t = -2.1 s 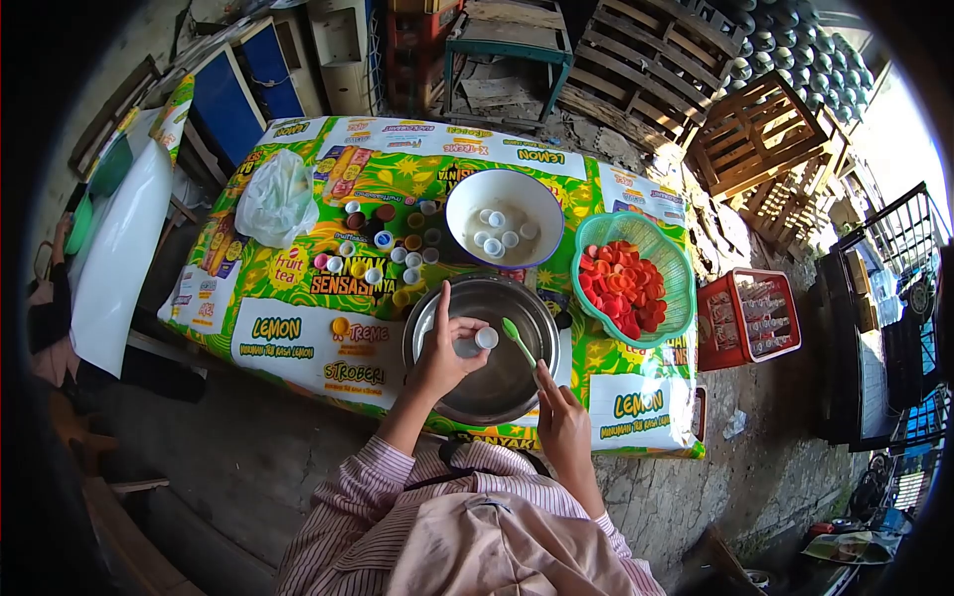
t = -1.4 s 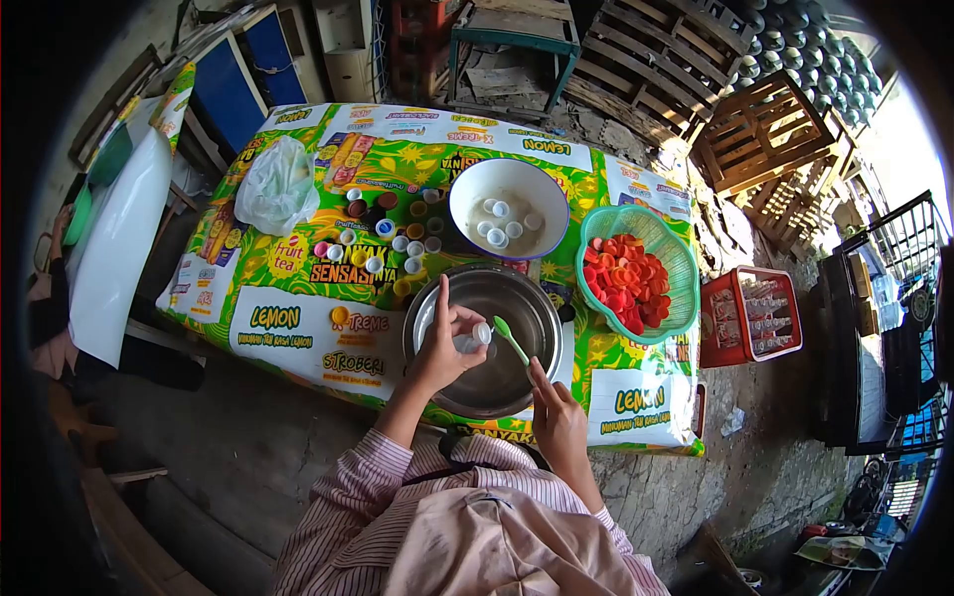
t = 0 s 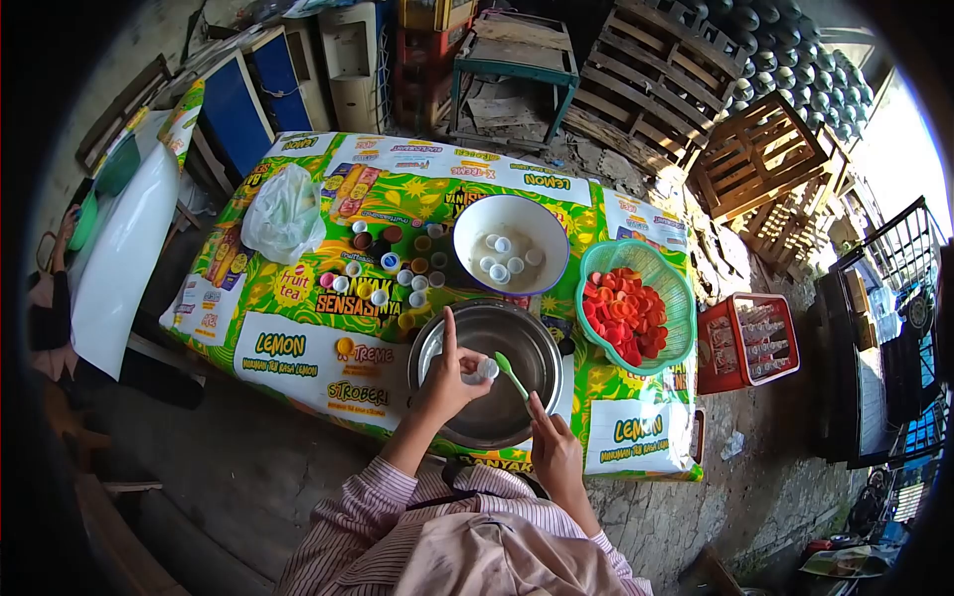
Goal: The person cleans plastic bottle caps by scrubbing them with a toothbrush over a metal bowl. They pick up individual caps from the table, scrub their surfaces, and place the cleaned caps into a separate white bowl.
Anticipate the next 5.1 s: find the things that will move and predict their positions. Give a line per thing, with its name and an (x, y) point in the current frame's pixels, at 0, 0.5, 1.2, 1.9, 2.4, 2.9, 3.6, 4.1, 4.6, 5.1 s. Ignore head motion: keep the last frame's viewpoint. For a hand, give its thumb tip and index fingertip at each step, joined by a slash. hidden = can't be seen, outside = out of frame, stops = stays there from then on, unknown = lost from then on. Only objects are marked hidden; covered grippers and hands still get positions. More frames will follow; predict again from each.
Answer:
left hand: (486, 379)/(442, 309) (486, 374)/(494, 362) (488, 376)/(492, 362) (489, 378)/(495, 360) (480, 372)/(485, 361) (483, 369)/(487, 361) (495, 378)/(498, 377) (484, 373)/(484, 374) (481, 373)/(486, 376) (482, 382)/(483, 384)
right hand: (534, 427)/(531, 394) (542, 427)/(546, 394) (528, 435)/(532, 402) (524, 440)/(533, 405) (514, 440)/(522, 406) (525, 436)/(532, 403) (533, 435)/(537, 404) (525, 443)/(533, 412) (519, 449)/(523, 417) (521, 440)/(528, 408)

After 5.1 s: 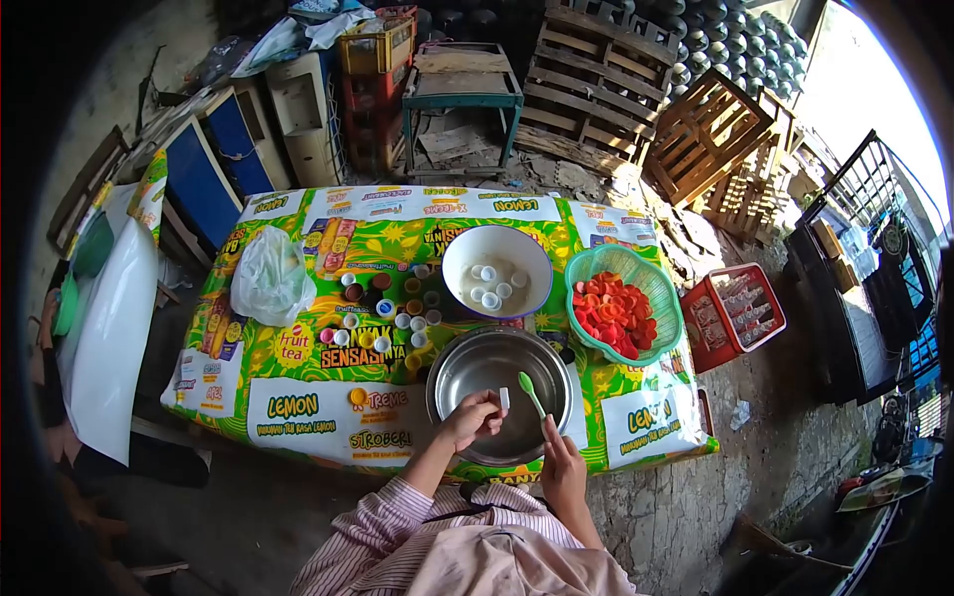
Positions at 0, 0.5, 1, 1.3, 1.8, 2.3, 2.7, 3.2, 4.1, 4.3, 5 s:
green toothbrush: (537, 404) (541, 408) (547, 404) (547, 406) (510, 396) (512, 399) (550, 406) (566, 416) (567, 419) (561, 415) (528, 411)
white bottle cap: (504, 399) (499, 406) (475, 306) (489, 283) stops
white bottle cap with blue top: (382, 344) (382, 344) (382, 344) (382, 344) (382, 344) (379, 346) (396, 340) (505, 393) (494, 394) (495, 392) (506, 387)
left hand: (500, 403)/(501, 405) (493, 397)/(495, 393) (478, 302)/(473, 298) (473, 271)/(443, 241) (337, 330)/(322, 317) (384, 358)/(382, 349) (401, 350)/(397, 350) (506, 404)/(509, 387) (498, 406)/(502, 385) (498, 405)/(502, 369) (495, 389)/(505, 377)
right hand: (547, 448)/(548, 417) (553, 448)/(561, 418) (555, 442)/(564, 416) (553, 445)/(562, 420) (522, 433)/(528, 406) (522, 437)/(529, 410) (556, 445)/(563, 419) (574, 451)/(579, 425) (576, 453)/(581, 428) (570, 452)/(577, 423) (558, 447)/(549, 418)

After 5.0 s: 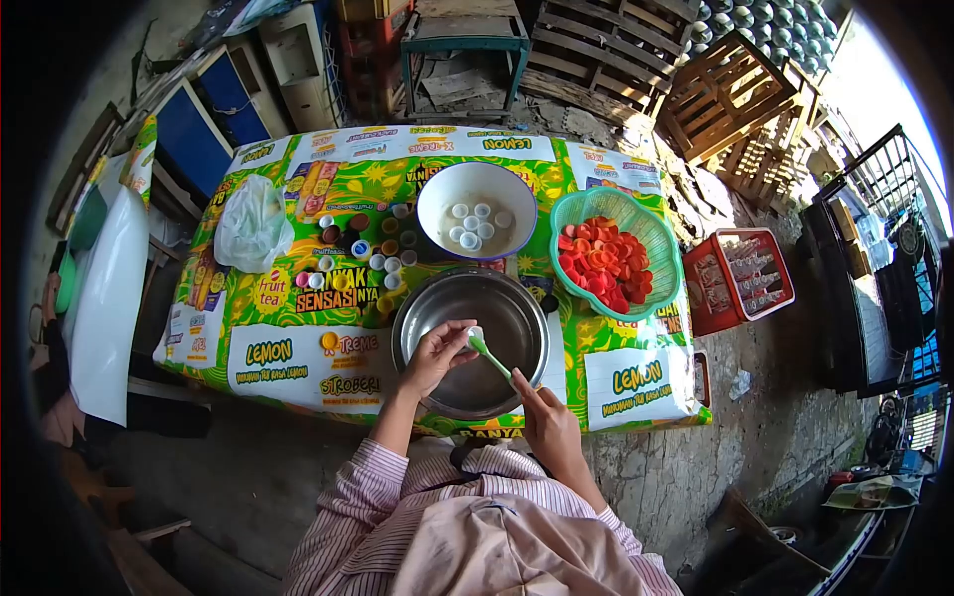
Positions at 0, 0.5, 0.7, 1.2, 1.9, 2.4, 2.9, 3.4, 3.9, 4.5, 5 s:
white bottle cap with blue top: (474, 334) (467, 328) (465, 333) (467, 334) (477, 326) (455, 338) (456, 346) (461, 342) stops
left hand: (463, 335)/(475, 323) (458, 339)/(467, 321) (450, 329)/(466, 331) (455, 319)/(472, 341) (464, 321)/(482, 318) (444, 322)/(465, 355) (444, 329)/(457, 363) (451, 325)/(466, 360) (444, 325)/(468, 345) (457, 349)/(462, 329) (455, 348)/(456, 325)

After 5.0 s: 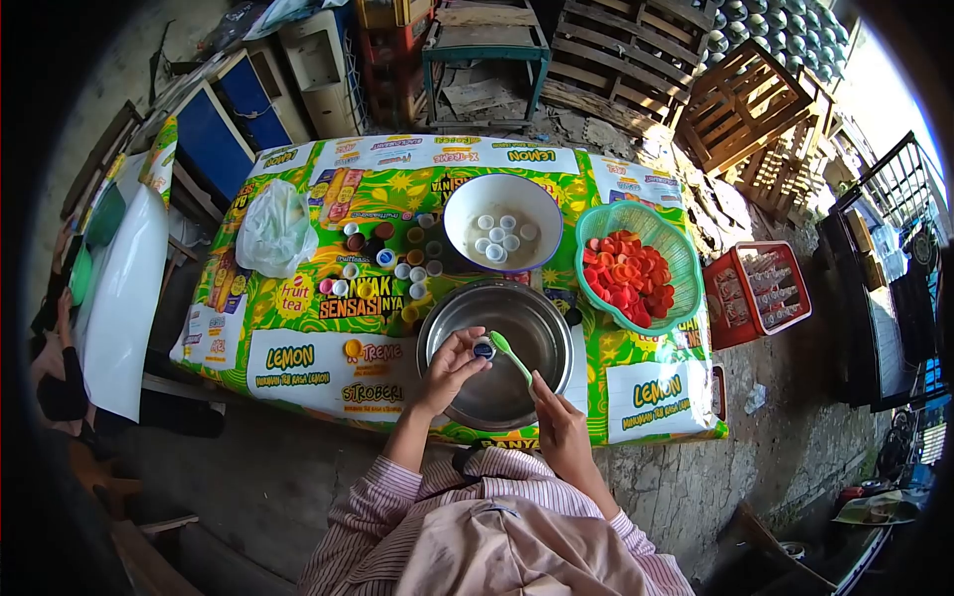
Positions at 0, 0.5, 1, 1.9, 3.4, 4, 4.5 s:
right hand: (537, 409)/(534, 373) (550, 408)/(546, 367) (555, 411)/(552, 369) (548, 410)/(543, 371) (550, 406)/(544, 370) (555, 401)/(552, 366) (547, 401)/(544, 365)

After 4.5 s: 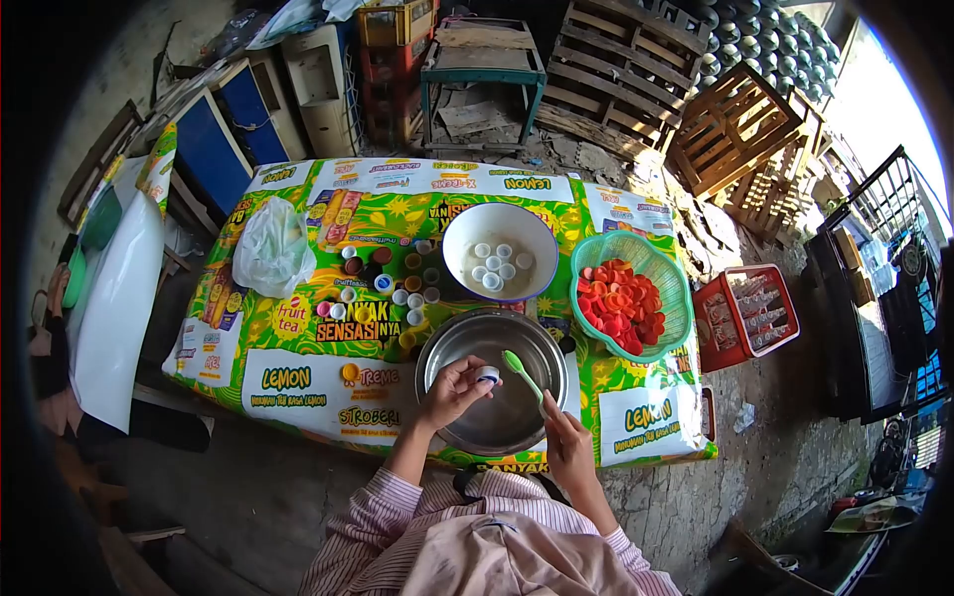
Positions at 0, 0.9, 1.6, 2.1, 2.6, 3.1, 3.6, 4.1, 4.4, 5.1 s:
green toothbrush: (529, 381) (521, 382) (533, 388) (540, 388) (548, 394) (562, 377) (556, 375) (553, 376) (525, 381) (541, 383)
white bottle cap with blue top: (487, 375) (496, 375) (489, 375) (503, 381) (494, 337) (487, 286) (483, 249) (470, 254) stops
white bottle cap: (337, 310) (337, 310) (337, 310) (337, 310) (337, 310) (337, 310) (337, 310) (337, 310) (337, 311) (360, 303)
left hand: (490, 385)/(493, 372) (500, 383)/(497, 373) (488, 384)/(488, 371) (500, 382)/(501, 366) (495, 347)/(493, 338) (491, 278)/(488, 252) (493, 289)/(493, 271) (424, 266)/(418, 245) (337, 323)/(331, 307) (360, 313)/(354, 311)
right hand: (543, 427)/(541, 393) (544, 424)/(538, 387) (553, 424)/(549, 395) (562, 427)/(559, 398) (562, 431)/(567, 403) (577, 412)/(580, 385) (573, 411)/(574, 384) (569, 413)/(570, 387) (545, 417)/(542, 387) (550, 423)/(554, 395)

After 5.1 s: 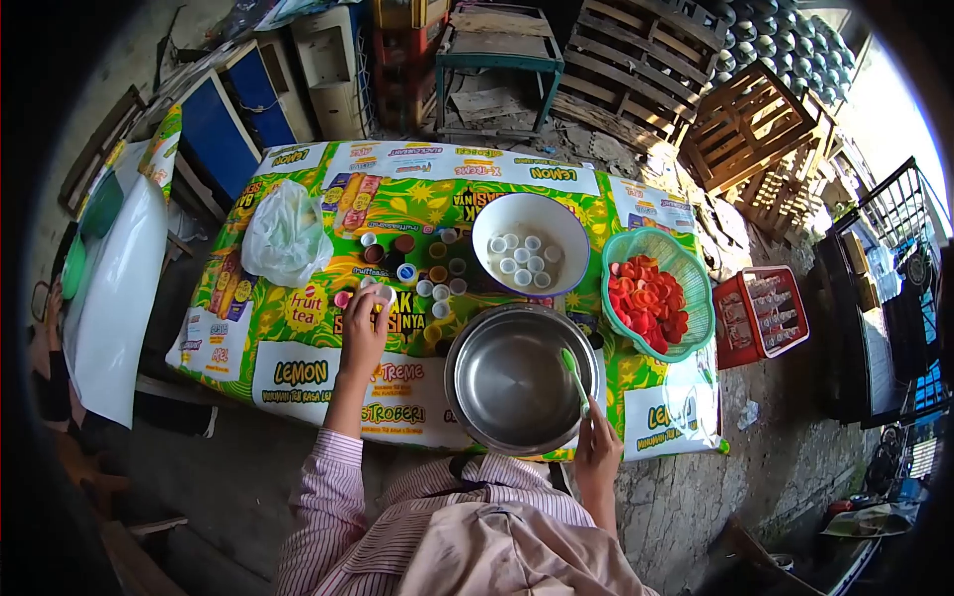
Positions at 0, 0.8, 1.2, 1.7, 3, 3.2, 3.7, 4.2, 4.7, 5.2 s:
green toothbrush: (577, 383) (610, 397) (579, 398) (552, 390) (555, 388) (562, 379) (554, 381) (556, 381) (552, 389) (544, 394)
white bottle cap: (383, 295) (516, 368) (517, 371) (519, 370) (525, 377) (531, 377) (518, 373) stops
left hand: (385, 306)/(380, 304) (513, 381)/(526, 360) (517, 383)/(525, 352) (524, 385)/(509, 339) (530, 388)/(515, 351) (532, 389)/(516, 351) (523, 376)/(520, 362) (519, 374)/(520, 360) stops
right hand: (585, 423)/(591, 395) (617, 437)/(624, 412) (594, 436)/(599, 408) (573, 429)/(568, 398) (574, 428)/(572, 397) (575, 423)/(576, 391) (566, 427)/(567, 393) (567, 427)/(569, 395) (570, 431)/(569, 399) (566, 437)/(562, 405)

